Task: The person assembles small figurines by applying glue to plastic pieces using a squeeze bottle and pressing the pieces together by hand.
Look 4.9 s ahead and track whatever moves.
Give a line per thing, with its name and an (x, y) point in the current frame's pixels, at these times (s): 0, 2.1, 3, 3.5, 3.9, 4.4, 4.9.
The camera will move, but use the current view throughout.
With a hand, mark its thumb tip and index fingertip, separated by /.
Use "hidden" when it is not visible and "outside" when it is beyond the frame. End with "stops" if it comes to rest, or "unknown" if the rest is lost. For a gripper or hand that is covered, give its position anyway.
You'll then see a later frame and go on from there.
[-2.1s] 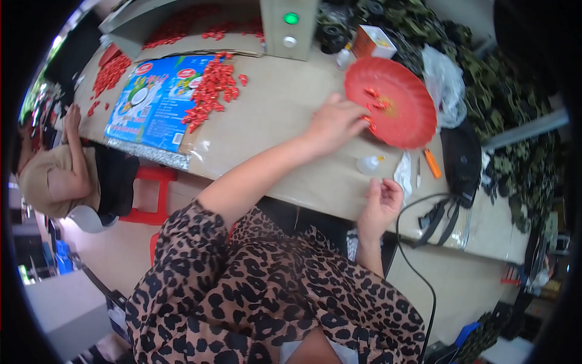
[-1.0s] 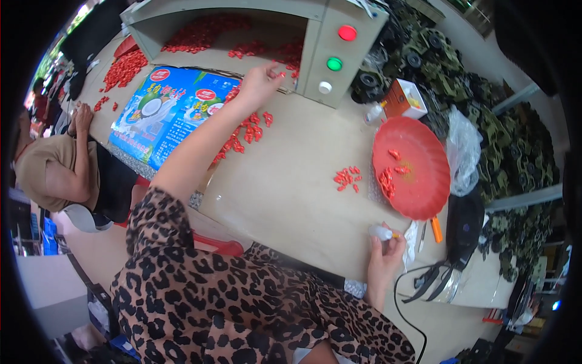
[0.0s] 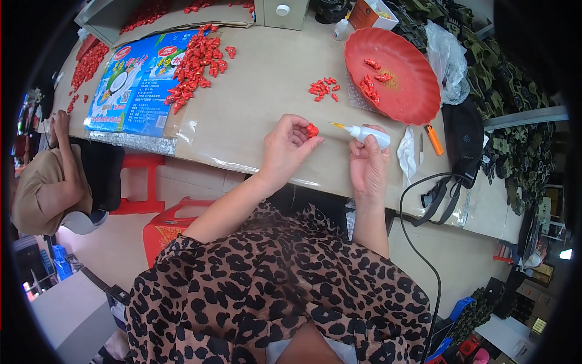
white glue squeeze bottle with yellow nozzle: (369, 136) (359, 143) (373, 138) (363, 144) (361, 145) stops
right hand: (374, 138)/(373, 128) (356, 145)/(363, 139) (388, 139)/(378, 133) (367, 145)/(366, 138) unknown

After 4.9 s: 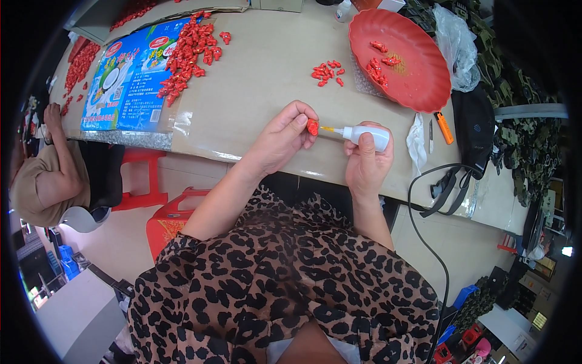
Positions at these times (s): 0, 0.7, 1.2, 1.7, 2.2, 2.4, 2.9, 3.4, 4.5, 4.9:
white glue squeeze bottle with yellow nozzle: (366, 136) (367, 137) (373, 136) (370, 135) (369, 137) (370, 137) (371, 138) (374, 133) (381, 125) (380, 127)
left hand: (307, 116)/(314, 120) (307, 117)/(313, 120) (312, 124)/(314, 113) (313, 126)/(315, 112) (313, 127)/(314, 113) (312, 126)/(314, 112) (313, 125)/(314, 112) (313, 126)/(314, 114) (300, 114)/(311, 117) (297, 111)/(308, 114)
right hand: (366, 135)/(370, 128) (366, 136)/(370, 129) (383, 135)/(376, 130) (373, 134)/(372, 129) (371, 134)/(373, 129) unknown

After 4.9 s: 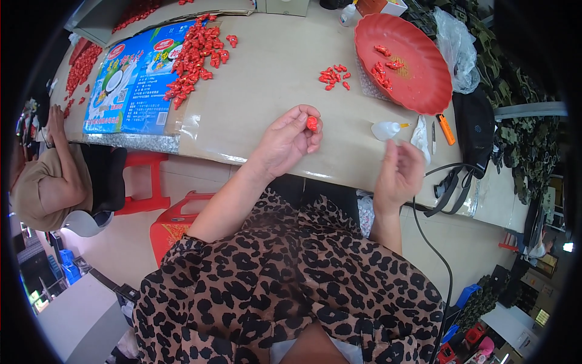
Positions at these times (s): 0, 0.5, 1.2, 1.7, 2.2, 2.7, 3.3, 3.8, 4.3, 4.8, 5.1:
white glue squeeze bottle with yellow nozzle: (386, 130) (386, 130) (386, 130) (386, 130) (386, 130) (388, 130) (384, 129) (378, 134) (376, 135) (371, 140) (371, 143)
red plastic figurine body: (312, 123) (314, 125) (310, 133) (319, 134) stops
small red plastic figurine piece: hidden hidden (340, 127) (336, 132) (344, 134) (346, 149) stops
left hand: (306, 114)/(316, 117) (306, 114)/(317, 118) (306, 120)/(317, 126) (310, 122)/(324, 127) stops
right hand: (387, 142)/(402, 138) (351, 91)/(351, 89) (349, 131)/(345, 125) (345, 137)/(340, 130) (350, 139)/(354, 135) (382, 135)/(397, 125) (398, 129)/(389, 119) (382, 133)/(383, 124) (378, 133)/(381, 124) (367, 139)/(376, 130) (355, 142)/(370, 132)

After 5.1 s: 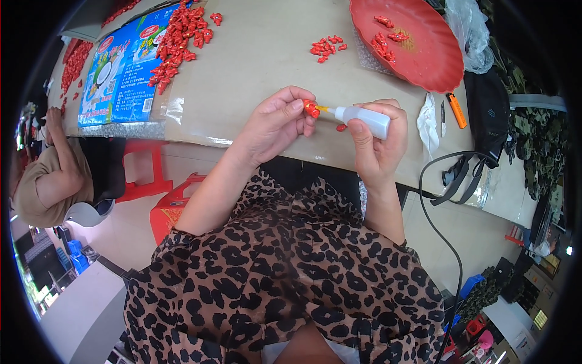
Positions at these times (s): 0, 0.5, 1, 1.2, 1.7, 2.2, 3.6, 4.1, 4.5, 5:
white glue squeeze bottle with yellow nozzle: (364, 120) (371, 119) (380, 110) (373, 112) (370, 113) (371, 112) (375, 119) (372, 120) (373, 116) (388, 101)
right hand: (351, 120)/(368, 109) (359, 118)/(373, 109) (383, 108)/(381, 102) (380, 108)/(377, 103) (374, 108)/(374, 103) (375, 107)/(375, 102) (382, 114)/(379, 111) (380, 115)/(377, 112) (385, 114)/(379, 107) (387, 104)/(402, 95)

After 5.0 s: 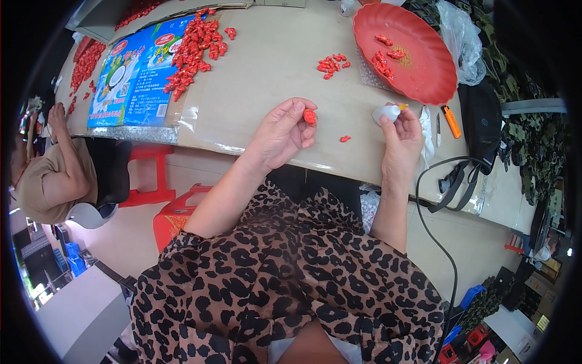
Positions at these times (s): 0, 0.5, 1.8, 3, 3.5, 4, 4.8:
red plastic figurine body: (309, 116) (310, 118) (320, 129) (323, 131) (325, 130) stops
small red plastic figurine piece: (345, 139) (345, 139) (331, 134) (330, 136) (333, 134) stops
left hand: (299, 103)/(314, 108) (301, 103)/(317, 110) (312, 113)/(324, 120) (315, 118)/(325, 122) (322, 131)/(332, 120) stops
right hand: (386, 117)/(399, 108) (386, 136)/(398, 131) (336, 139)/(336, 136) stops

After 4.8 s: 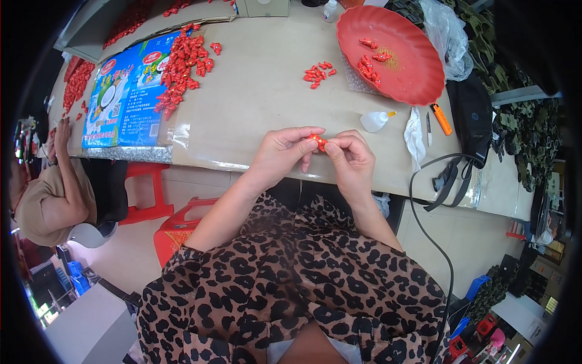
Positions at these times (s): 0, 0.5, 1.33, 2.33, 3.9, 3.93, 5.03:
left hand: (315, 142)/(323, 132) (317, 144)/(325, 134) (313, 147)/(323, 137) (316, 151)/(324, 135) (313, 146)/(323, 137) (313, 146)/(323, 137) (314, 155)/(322, 142)

